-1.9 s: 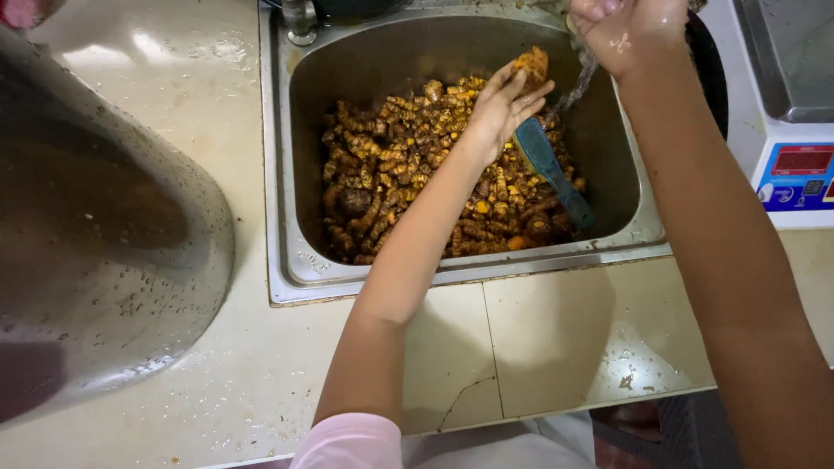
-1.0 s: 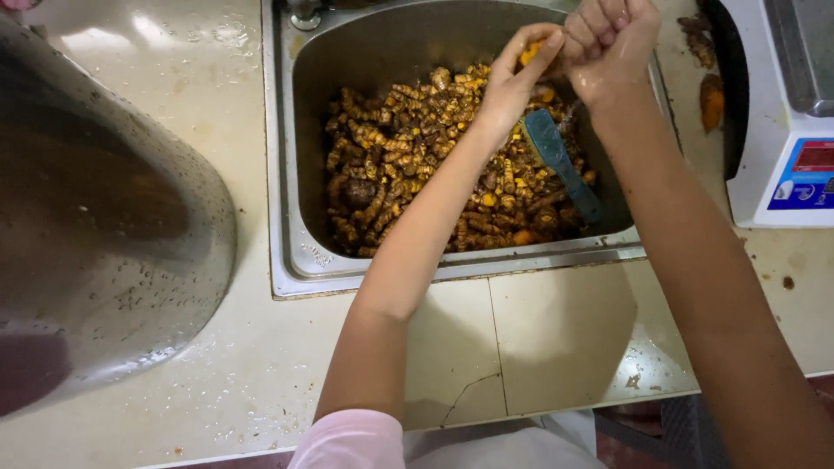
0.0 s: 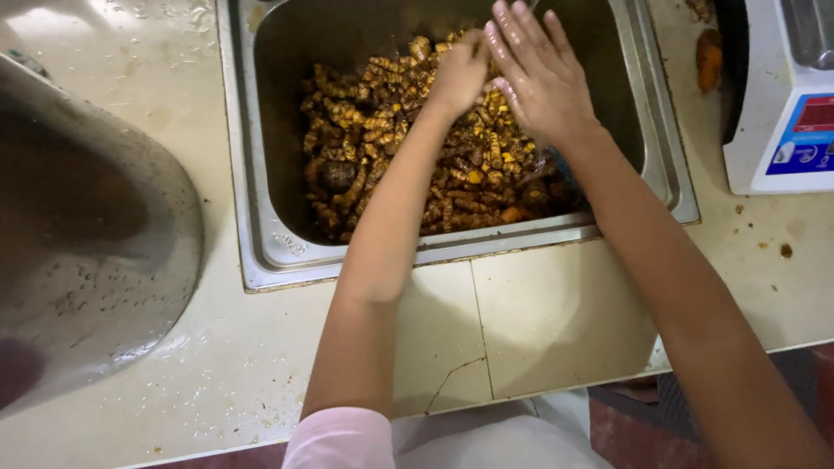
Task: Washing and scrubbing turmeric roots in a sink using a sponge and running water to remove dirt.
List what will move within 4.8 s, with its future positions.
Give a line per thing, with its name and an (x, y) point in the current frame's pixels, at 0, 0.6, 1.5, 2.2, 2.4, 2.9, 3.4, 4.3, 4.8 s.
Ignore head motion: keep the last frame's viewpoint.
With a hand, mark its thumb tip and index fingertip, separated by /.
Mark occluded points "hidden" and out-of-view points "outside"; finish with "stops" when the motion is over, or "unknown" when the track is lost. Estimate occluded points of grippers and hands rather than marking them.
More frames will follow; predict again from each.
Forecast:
orange-tipped turmeric root: hidden hidden (524, 44) (562, 30) (549, 47) (499, 26) (500, 35) hidden hidden
blue scrub brush with yellow bristles: (558, 162) (558, 162) (558, 162) (558, 162) (558, 162) (558, 162) (558, 162) (551, 131) (539, 117)
left hand: (488, 43)/(496, 45) (480, 35)/(491, 45) (533, 55)/(523, 12) (518, 54)/outside (529, 49)/outside (502, 56)/(490, 29) (511, 66)/(497, 17) unknown
right hand: (497, 76)/(485, 25) (513, 63)/(481, 32) (528, 64)/(535, 8) (545, 40)/outside (536, 59)/(541, 12) (515, 62)/(517, 53) (542, 48)/(547, 31) (513, 94)/(550, 50) (526, 135)/(550, 84)

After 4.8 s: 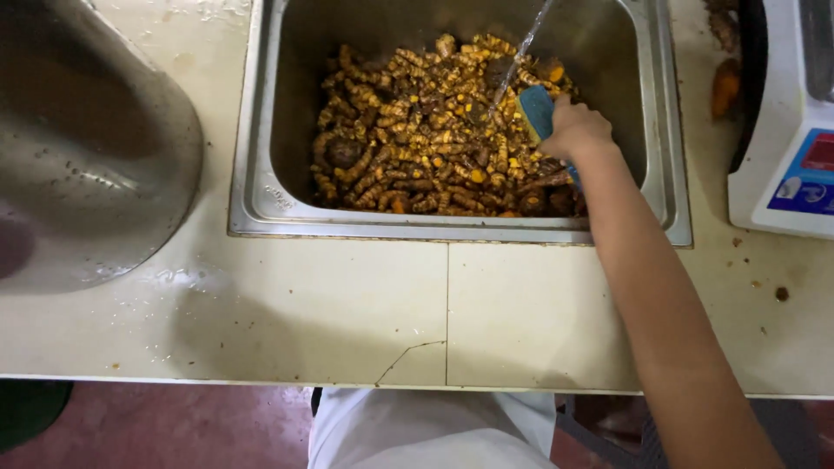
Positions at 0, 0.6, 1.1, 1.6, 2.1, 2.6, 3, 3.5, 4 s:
blue scrub brush with yellow bristles: (549, 132) (522, 104) (531, 96) (550, 133) (547, 115) (558, 64) (530, 23) (547, 39) (558, 57)
round dark brown turmeric root: (343, 152) (343, 152) (347, 146) (541, 64) (516, 41) (504, 44) (499, 56) (516, 66) (527, 69)
right hand: (534, 148)/(566, 103) (508, 124)/(514, 80) (512, 115)/(523, 72) (526, 134)/(539, 117) (530, 125)/(532, 96) (531, 65)/(556, 8) (512, 15)/outside (528, 28)/(534, 13) (535, 43)/(545, 42)

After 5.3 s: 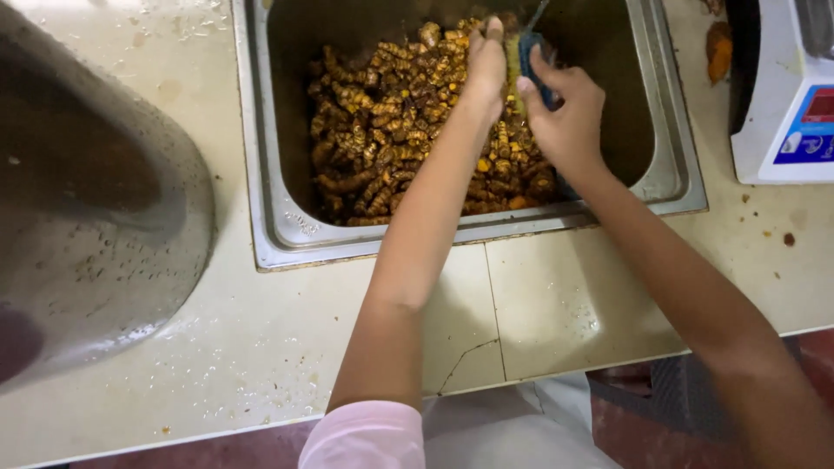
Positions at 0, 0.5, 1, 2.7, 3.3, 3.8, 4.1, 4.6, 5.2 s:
blue scrub brush with yellow bristles: (541, 94) (556, 65) (571, 35) (605, 5) (547, 27) (563, 89) (579, 24) (587, 31) (597, 39)
round dark brown turmeric root: (503, 39) (522, 34) (526, 29) (548, 16) outside (525, 19) (538, 16) (570, 14) (538, 2)
left hand: (494, 21)/(505, 25) (512, 16)/(520, 2) (530, 23)/outside (534, 14)/outside outside (526, 16)/outside (538, 16)/outside (557, 19)/outside (532, 12)/outside

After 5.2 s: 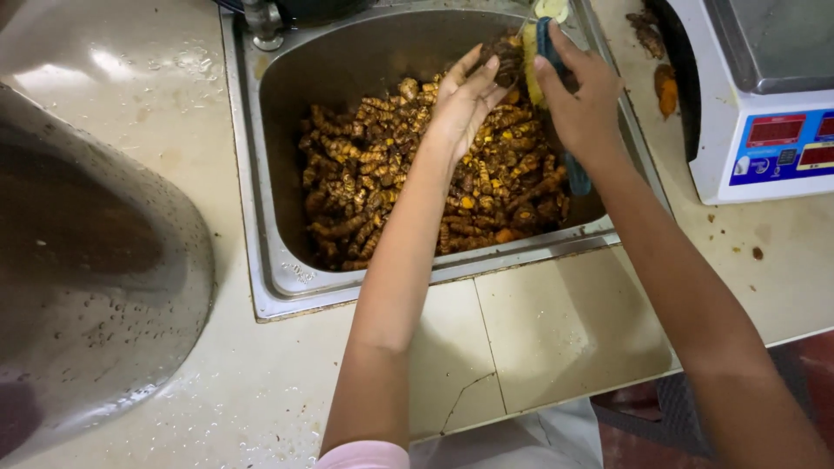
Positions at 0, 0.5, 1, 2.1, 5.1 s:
blue scrub brush with yellow bristles: (558, 91) (561, 61) (548, 165) (543, 135) (543, 135)
round dark brown turmeric root: (503, 61) (504, 71) (508, 68) (524, 96) (497, 61)
left hand: (499, 70)/(483, 45) (508, 84)/(512, 41) (511, 88)/(515, 50) (525, 110)/(539, 72) (515, 72)/(497, 38)
right hand: (539, 64)/(554, 22) (542, 18)/(549, 26) (515, 165)/(525, 141) (543, 100)/(548, 102) (514, 53)/(520, 43)

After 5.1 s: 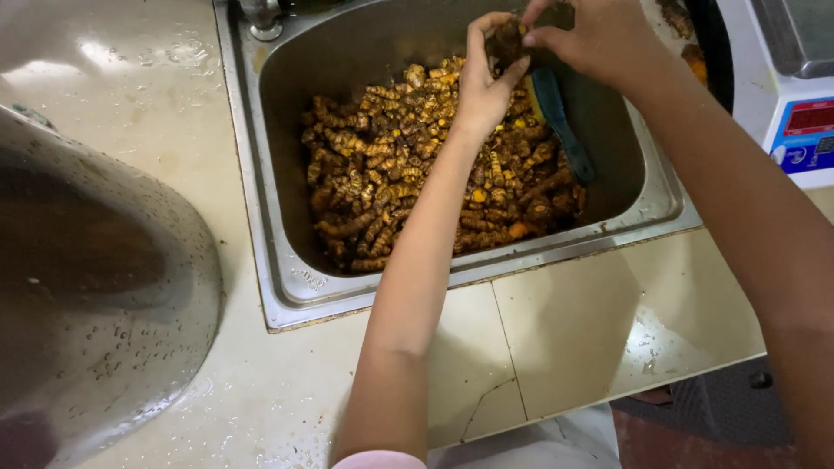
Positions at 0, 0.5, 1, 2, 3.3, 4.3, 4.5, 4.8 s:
blue scrub brush with yellow bristles: (556, 120) (556, 120) (556, 120) (556, 120) (543, 52) (586, 101) (580, 86) (548, 36)
left hand: (528, 55)/(509, 18) (527, 55)/(507, 19) (528, 56)/(511, 24) (528, 59)/(511, 24) (518, 67)/(506, 36) (524, 62)/(509, 26) (528, 62)/(514, 24) (498, 55)/(500, 20)

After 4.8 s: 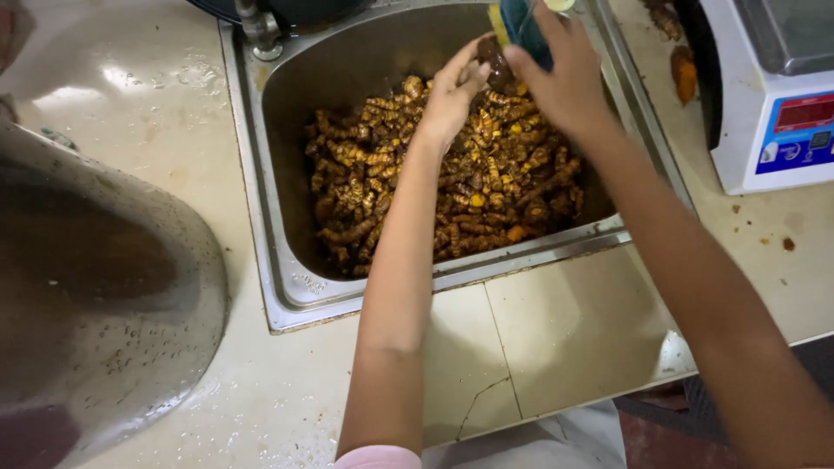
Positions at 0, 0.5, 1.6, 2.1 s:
blue scrub brush with yellow bristles: (534, 50) (509, 80) (532, 76) (554, 51)
round dark brown turmeric root: (496, 59) (459, 44) (491, 64) (471, 101)
left hand: (490, 68)/(491, 35) (465, 49)/(459, 27) (498, 69)/(490, 22) (532, 89)/(523, 50)
right hand: (507, 49)/outside (483, 67)/(492, 1) (507, 69)/(511, 11) (543, 44)/(537, 19)

